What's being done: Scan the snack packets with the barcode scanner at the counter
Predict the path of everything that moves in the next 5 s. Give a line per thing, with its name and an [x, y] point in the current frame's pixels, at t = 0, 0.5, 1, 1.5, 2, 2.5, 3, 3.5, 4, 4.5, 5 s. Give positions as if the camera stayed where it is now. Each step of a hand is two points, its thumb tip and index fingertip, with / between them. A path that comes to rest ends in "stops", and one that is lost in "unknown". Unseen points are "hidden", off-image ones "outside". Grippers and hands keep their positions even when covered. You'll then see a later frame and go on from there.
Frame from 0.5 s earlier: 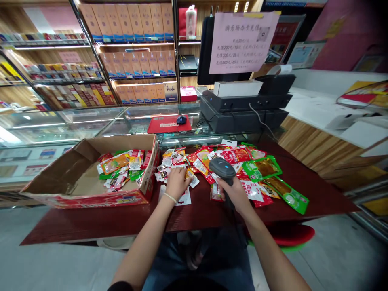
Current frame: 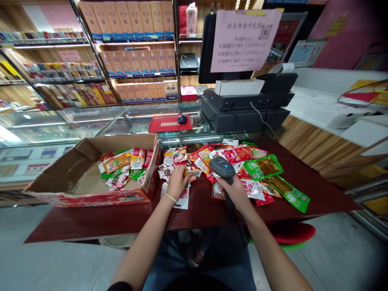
black barcode scanner: [222, 169] [210, 171] [204, 176] [220, 171] [221, 167] [236, 164] [279, 166] [277, 166] [262, 162] [231, 159] [216, 163]
small yellow snack packet: [193, 173] [182, 162] [184, 164] [176, 156] [144, 169] [117, 181] stops
long red snack packet: hidden hidden hidden hidden hidden hidden [241, 156] [243, 153] [214, 149] [187, 152] [184, 155]
left hand: [191, 173]/[188, 173] [183, 167]/[180, 166] [183, 168]/[181, 167] [172, 161]/[172, 155] [111, 167]/[108, 159] [147, 156]/[149, 151] [232, 159]/[234, 155] [236, 158]/[238, 151] [213, 152]/[210, 153] [181, 157]/[181, 157] [178, 159]/[178, 158]
right hand: [216, 177]/[220, 177] [205, 180]/[209, 175] [201, 186]/[208, 186] [213, 181]/[219, 178] [214, 177]/[220, 177] [229, 173]/[233, 168] [271, 174]/[274, 167] [269, 173]/[275, 173] [254, 168]/[258, 161] [225, 167]/[229, 161] [211, 174]/[213, 165]

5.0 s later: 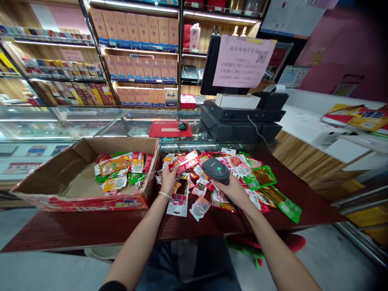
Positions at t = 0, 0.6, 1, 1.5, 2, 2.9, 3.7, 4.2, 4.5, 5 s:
black barcode scanner: [216, 171] [221, 161] [202, 157] [208, 160] [236, 178] [243, 202] [223, 201] [216, 167] [200, 154] [210, 155]
long red snack packet: [184, 161] [177, 149] [134, 161] stops
small pink snack packet: [199, 208] [199, 208] [199, 208] [199, 208] [199, 208] [194, 194] [188, 189] [140, 154] [129, 162] [115, 173]
left hand: [179, 165]/[178, 164] [168, 154]/[168, 150] [132, 161]/[134, 148] [136, 157]/[139, 153] [189, 177]/[190, 172] [198, 199]/[194, 195] [191, 194]/[188, 189] [139, 158]/[139, 152] [126, 161]/[124, 155] [162, 151]/[164, 148]
right hand: [212, 181]/[214, 173] [214, 170]/[218, 169] [196, 166]/[201, 166] [202, 170]/[207, 170] [229, 188]/[232, 186] [237, 215]/[238, 204] [222, 217]/[222, 199] [211, 179]/[213, 176] [196, 164]/[200, 167] [206, 164]/[210, 166]

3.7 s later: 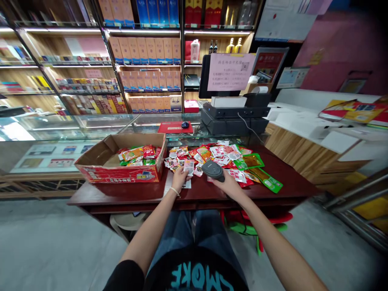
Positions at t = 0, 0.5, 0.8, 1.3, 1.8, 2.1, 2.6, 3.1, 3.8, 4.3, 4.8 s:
black barcode scanner: [213, 171] [208, 148] [196, 140] [204, 141] [245, 145] [260, 150] [262, 153] [230, 150] [206, 162] [212, 159] [204, 152]
small pink snack packet: [189, 167] [155, 139] [147, 146] [136, 156] [136, 156] hidden hidden hidden hidden hidden hidden
small pink snack packet: hidden hidden hidden hidden hidden [234, 153] [232, 153] [186, 156] [179, 160] [183, 159] [170, 156]
left hand: [191, 170]/[189, 168] [154, 141]/[154, 139] [144, 148]/[142, 145] [169, 138]/[170, 137] [222, 150]/[221, 149] [237, 156]/[235, 152] [238, 151]/[238, 151] [193, 154]/[190, 152] [183, 156]/[181, 155] [185, 154]/[183, 152] [149, 135]/[150, 130]
right hand: [212, 180]/[213, 170] [204, 155]/[206, 155] [193, 146]/[197, 149] [201, 148]/[204, 149] [241, 150]/[245, 154] [255, 155]/[259, 158] [257, 157]/[261, 160] [226, 155]/[227, 152] [204, 168]/[204, 161] [209, 163]/[210, 157] [200, 156]/[202, 149]

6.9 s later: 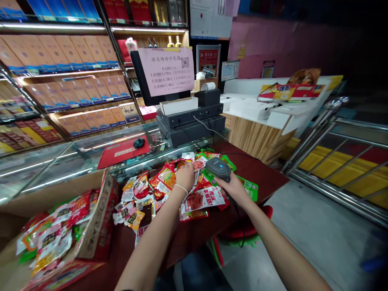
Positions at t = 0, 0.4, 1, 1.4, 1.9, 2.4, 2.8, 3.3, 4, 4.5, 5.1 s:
black barcode scanner: [218, 169] [215, 169] [182, 185] [174, 188] [179, 183] [165, 181] [160, 184] [172, 181] [204, 173] [213, 173] [206, 175]
white-edged dark brown snack packet: [195, 168] [177, 161] [152, 183] [155, 182] [153, 181] [79, 179] [93, 208] stops
orange snack packet with red edge: hidden hidden hidden hidden hidden hidden hidden [177, 173] [177, 173] [184, 170] [173, 177]
left hand: [191, 171]/[191, 168] [172, 169]/[172, 166] [145, 194]/[145, 191] [146, 195]/[148, 192] [141, 192]/[144, 184] [49, 204]/[52, 194] [64, 210]/[70, 203] [83, 202]/[87, 195] [166, 182]/[168, 179] [188, 175]/[180, 170] [168, 185]/[168, 183]
right hand: [214, 178]/[217, 169] [210, 178]/[214, 171] [178, 198]/[181, 182] [170, 201]/[171, 189] [172, 196]/[179, 185] [156, 196]/[164, 183] [152, 198]/[161, 186] [165, 196]/[173, 190] [199, 183]/[205, 184] [207, 181]/[211, 185] [200, 184]/[204, 185]

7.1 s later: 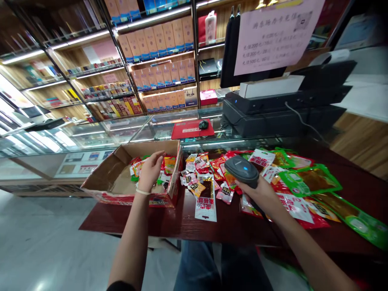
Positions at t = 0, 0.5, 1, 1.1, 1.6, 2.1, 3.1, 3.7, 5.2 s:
black barcode scanner: [242, 171] [257, 175] [328, 193] [342, 202] [366, 212] [311, 185] [250, 180] [252, 163] [305, 159]
large white snack packet with red lettering: [294, 207] [294, 207] [294, 207] [306, 208] [302, 215] [219, 168] [202, 166] [175, 144] [152, 166]
left hand: [163, 157]/[165, 153] [174, 159]/[175, 156] [257, 197]/[260, 192] [273, 204]/[277, 201] [285, 215]/[297, 217] [212, 164]/[212, 161] [208, 169]/[203, 174] [176, 150]/[175, 144] [238, 158]/[237, 153]
right hand: [235, 181]/[236, 173] [248, 186]/[251, 181] [312, 202]/[327, 214] [325, 209]/[339, 222] [345, 216]/[358, 231] [297, 192]/[305, 200] [248, 192]/[248, 183] [242, 174]/[246, 171] [292, 168]/[299, 172]

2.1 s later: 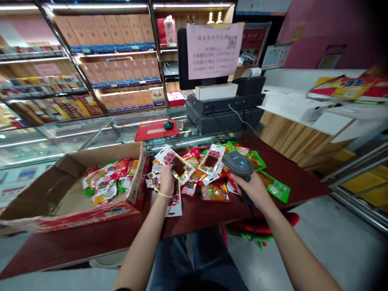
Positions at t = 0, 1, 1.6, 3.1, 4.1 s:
black barcode scanner: [238, 166] [200, 170] [200, 156] [235, 147] [234, 151]
large white snack packet with red lettering: [175, 164] [161, 164] [126, 146] [108, 175] [108, 175]
large white snack packet with red lettering: [212, 159] [212, 159] [212, 159] [212, 159] [186, 149]
left hand: [171, 161]/[172, 159] [168, 167]/[165, 172] [127, 152]/[127, 147] [191, 153]/[191, 148] [180, 154]/[180, 153]
right hand: [230, 173]/[236, 178] [198, 180]/[199, 173] [193, 166]/[197, 163] [228, 155]/[233, 158] [225, 158]/[230, 163]

